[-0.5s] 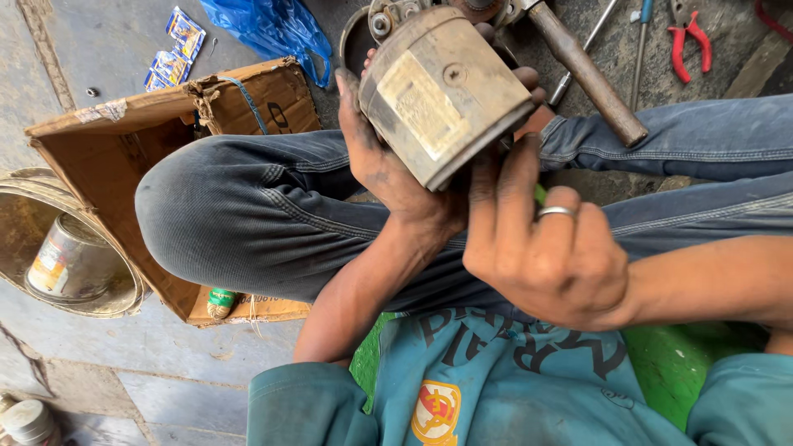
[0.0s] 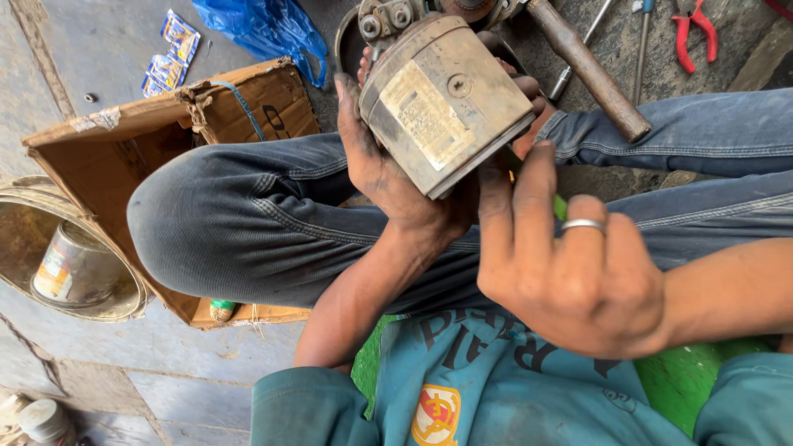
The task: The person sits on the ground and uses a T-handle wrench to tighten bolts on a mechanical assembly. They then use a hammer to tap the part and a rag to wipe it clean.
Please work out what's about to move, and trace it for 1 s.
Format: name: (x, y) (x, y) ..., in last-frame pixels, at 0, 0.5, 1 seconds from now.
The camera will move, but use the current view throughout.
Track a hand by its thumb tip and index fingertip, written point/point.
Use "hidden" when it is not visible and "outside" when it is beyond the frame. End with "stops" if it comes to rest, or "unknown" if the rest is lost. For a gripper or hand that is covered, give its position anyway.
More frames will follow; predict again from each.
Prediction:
cylindrical metal motor assembly: (442, 103) (424, 91) (409, 86)
green T-handle wrench: (556, 204) (553, 215) (513, 196)
left hand: (335, 92)/(460, 47) (322, 80)/(451, 35) (266, 87)/outside
right hand: (539, 187)/(530, 140) (520, 189)/(502, 144) (603, 216)/(560, 182)

